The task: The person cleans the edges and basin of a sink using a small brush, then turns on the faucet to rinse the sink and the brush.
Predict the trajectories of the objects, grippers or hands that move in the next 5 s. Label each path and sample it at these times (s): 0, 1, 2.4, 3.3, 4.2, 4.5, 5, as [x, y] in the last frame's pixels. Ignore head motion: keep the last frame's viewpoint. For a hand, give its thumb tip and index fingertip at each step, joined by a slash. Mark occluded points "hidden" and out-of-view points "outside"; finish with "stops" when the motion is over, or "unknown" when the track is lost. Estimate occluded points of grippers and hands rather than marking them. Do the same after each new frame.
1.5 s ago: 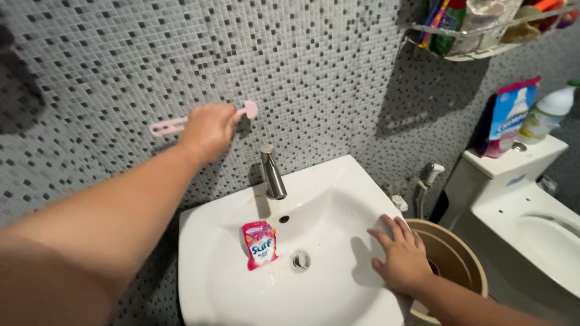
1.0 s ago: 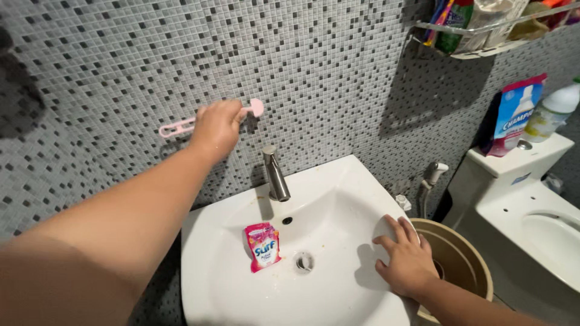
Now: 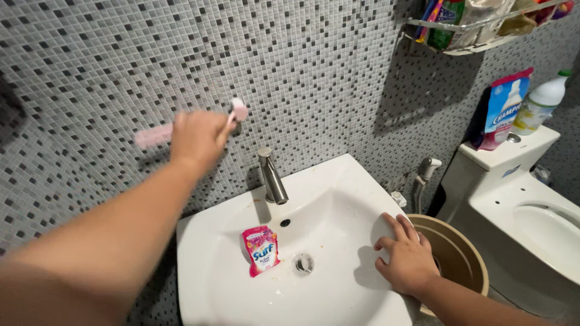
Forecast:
small pink brush: [192, 128] [183, 120] [212, 185] [243, 229] [308, 267] [338, 270] [362, 276]
pink Surf detergent packet: [262, 250] [262, 250] [262, 250] [262, 250] [262, 250] [259, 252] [283, 246]
left hand: [231, 125]/[220, 132] [217, 100]/[209, 117] [242, 167]/[234, 176] [252, 226]/[256, 230] [289, 253]/[298, 257] [257, 246]/[241, 247] [274, 240]/[269, 233]
right hand: [378, 263]/[378, 252] [378, 263]/[378, 253] [379, 261]/[378, 249] [281, 158]/[285, 150] [308, 265]/[307, 265] [327, 256]/[331, 264] [350, 263]/[353, 271]

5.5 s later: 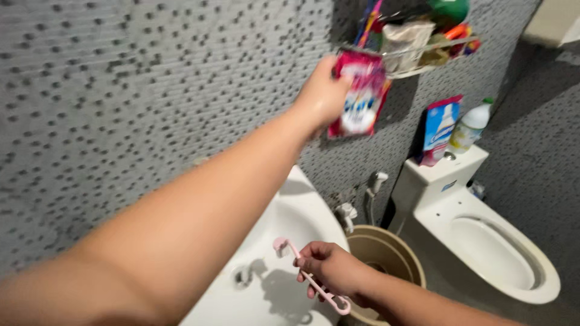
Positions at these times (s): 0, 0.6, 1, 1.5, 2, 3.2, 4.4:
small pink brush: [309, 276] [394, 232] [427, 215] [428, 217] [424, 217] [412, 219] [324, 259]
pink Surf detergent packet: [359, 95] [387, 12] outside outside outside [447, 8] [443, 50]
left hand: [349, 77]/[345, 66] outside outside outside [420, 26]/outside [419, 28]/[413, 14] [241, 176]/[233, 153]
right hand: [303, 260]/[301, 265] [376, 222]/[374, 227] [415, 217]/[412, 219] [420, 223]/[422, 225] [418, 223]/[415, 224] [405, 224]/[403, 225] [318, 258]/[312, 259]

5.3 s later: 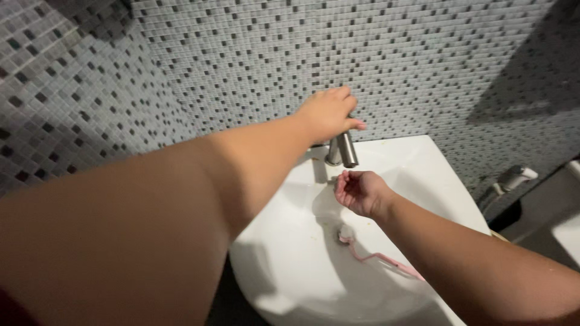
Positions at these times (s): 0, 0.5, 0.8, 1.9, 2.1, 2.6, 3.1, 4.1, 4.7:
left hand: [362, 129]/[348, 111] [365, 123]/[344, 109] [321, 165]/[327, 166] [350, 169]/[351, 166] [317, 147]/[311, 137] [350, 89]/[362, 78] [265, 102]/[306, 81] [413, 24]/outside [357, 88]/[384, 84]
right hand: [347, 174]/[345, 174] [345, 172]/[347, 171] [380, 125]/[375, 123] [350, 174]/[345, 173] [363, 165]/[360, 161] outside/[390, 9] [337, 172]/[340, 171] [364, 171]/[359, 168] [430, 81]/[408, 77]

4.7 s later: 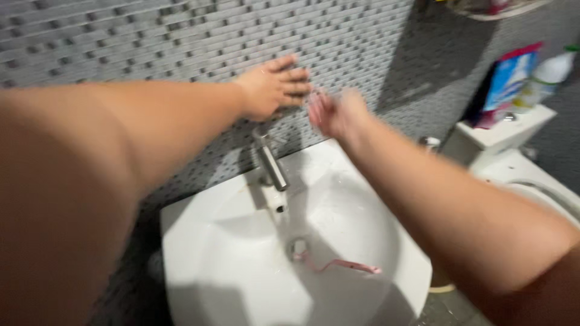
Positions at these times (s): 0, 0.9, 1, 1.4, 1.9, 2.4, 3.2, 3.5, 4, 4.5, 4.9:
left hand: [275, 112]/[299, 102] [283, 112]/[309, 96] [293, 92]/[320, 70] [300, 108]/[312, 96] [326, 62]/[351, 45] [294, 83]/[320, 77] [201, 104]/[232, 79] [173, 132]/[207, 91] [168, 147]/[200, 116] [134, 129]/[152, 65] [124, 142]/[181, 123]
right hand: [339, 89]/[319, 90] [280, 197]/[286, 197] [282, 192]/[289, 193] [336, 57]/[317, 61] [321, 177]/[311, 177] [289, 195]/[290, 194] [290, 106]/[283, 108] [286, 193]/[287, 192] [313, 100]/[301, 112] [276, 89]/[270, 87] [268, 190]/[269, 193]

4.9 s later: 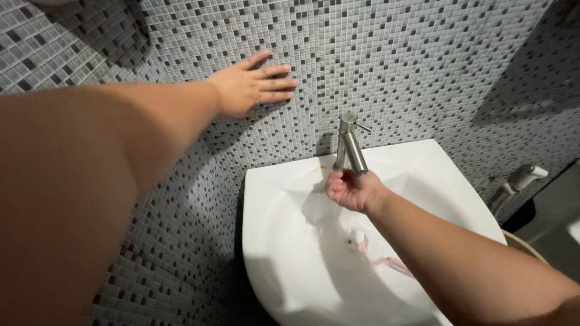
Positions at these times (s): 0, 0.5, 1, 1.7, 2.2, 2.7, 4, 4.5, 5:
small pink brush: [388, 261] [388, 261] [388, 261] [388, 261] [388, 261] [388, 261] [403, 245] [391, 250] [389, 240]
left hand: [245, 102]/[290, 95] [245, 119]/[281, 113] [252, 104]/[284, 65] [256, 132]/[256, 129] [257, 112]/[250, 116] [272, 133]/[269, 132] [362, 178]/[364, 182] [336, 183]/[334, 179] [386, 146]/[381, 130]
right hand: [342, 174]/[343, 176] [327, 40]/[320, 42] [391, 143]/[388, 146] [408, 66]/[393, 60] [395, 129]/[390, 131] [360, 179]/[361, 181] [402, 247]/[407, 248] [386, 256]/[381, 258] [385, 243]/[382, 249]

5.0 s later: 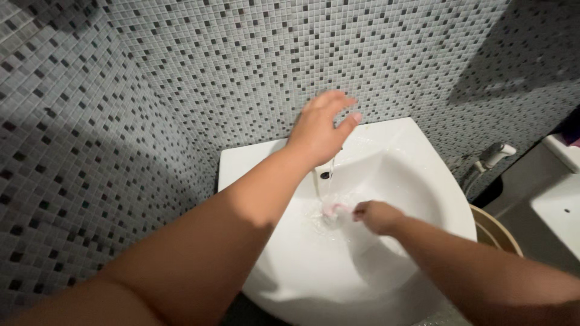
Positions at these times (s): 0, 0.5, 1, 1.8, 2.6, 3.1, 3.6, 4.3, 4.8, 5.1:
small pink brush: [364, 214] [367, 226] [370, 221] [375, 222] [361, 195] [386, 213] [376, 205] [288, 113] [283, 97] [289, 133]
left hand: [359, 118]/[355, 101] [352, 140]/[349, 125] [348, 145]/[344, 122] [353, 116]/[335, 99] [352, 112]/[332, 88] [344, 118]/[337, 82] [272, 202]/[271, 195] [273, 271]/[245, 227] [265, 275]/[248, 237] [260, 272]/[246, 237]
right hand: [360, 217]/[357, 222] [363, 225]/[361, 231] [369, 225]/[364, 232] [369, 226]/[366, 225] [359, 200]/[362, 196] [383, 222]/[382, 213] [375, 213]/[374, 207] [283, 110]/[285, 104] [277, 99]/[278, 90] [280, 130]/[280, 113]

